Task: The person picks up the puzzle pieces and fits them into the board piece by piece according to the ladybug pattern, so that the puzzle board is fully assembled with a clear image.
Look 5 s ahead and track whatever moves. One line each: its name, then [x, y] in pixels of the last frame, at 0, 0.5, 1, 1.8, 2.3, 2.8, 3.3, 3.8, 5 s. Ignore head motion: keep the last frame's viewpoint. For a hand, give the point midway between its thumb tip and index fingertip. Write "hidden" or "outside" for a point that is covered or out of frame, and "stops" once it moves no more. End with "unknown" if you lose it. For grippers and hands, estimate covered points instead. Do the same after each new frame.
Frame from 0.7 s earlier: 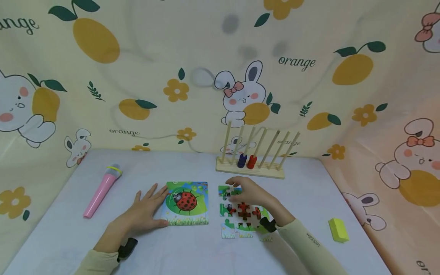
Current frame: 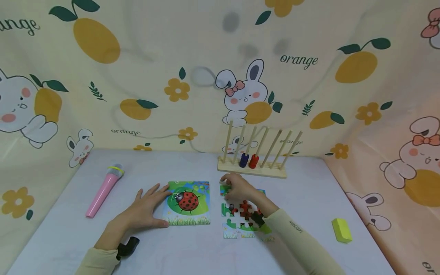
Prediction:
green corner puzzle piece: [225, 190] [225, 190] [225, 189] [201, 189] [177, 187] stops
right hand: [226, 190] [227, 191] [226, 191] [204, 185] [183, 188] [181, 191] [177, 189] [181, 205] unknown

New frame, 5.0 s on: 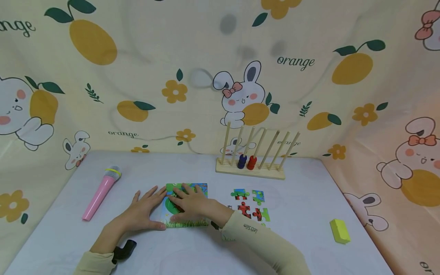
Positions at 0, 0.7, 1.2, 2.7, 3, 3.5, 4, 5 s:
blue-green edge puzzle piece: [240, 193] [240, 193] [238, 193] [240, 191] [233, 186] [205, 188] [187, 188] [185, 188]

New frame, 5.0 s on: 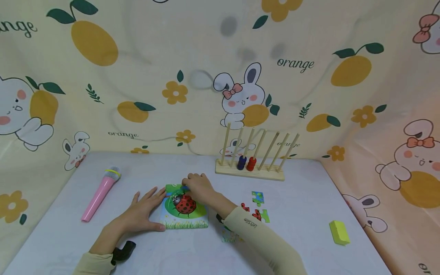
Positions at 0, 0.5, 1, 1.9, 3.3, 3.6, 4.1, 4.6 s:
right hand: [188, 191] [189, 191] [188, 191] [185, 203] [240, 192] [258, 197] stops

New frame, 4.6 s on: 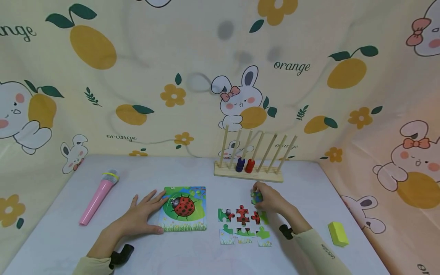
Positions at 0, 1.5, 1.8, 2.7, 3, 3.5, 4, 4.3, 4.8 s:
blue corner puzzle piece: [256, 197] [196, 191] stops
right hand: [258, 198] [198, 193] [196, 196] stops

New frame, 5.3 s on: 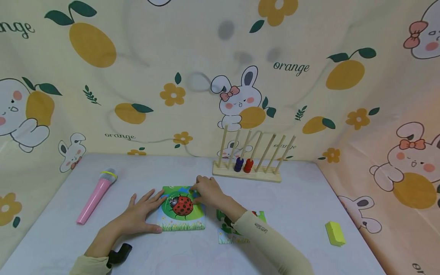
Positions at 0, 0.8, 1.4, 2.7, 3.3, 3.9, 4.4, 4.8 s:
green and red puzzle piece: [220, 215] hidden hidden [222, 215] [223, 215] [200, 207] [173, 206] [170, 207]
right hand: [195, 198] [196, 208] unknown

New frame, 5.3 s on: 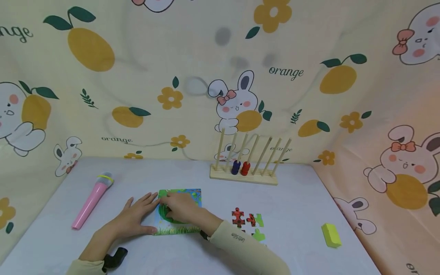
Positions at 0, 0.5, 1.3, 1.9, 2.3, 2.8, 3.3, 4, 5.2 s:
right hand: [167, 211] [166, 209] [166, 208] [172, 214] [165, 229] [164, 229] unknown

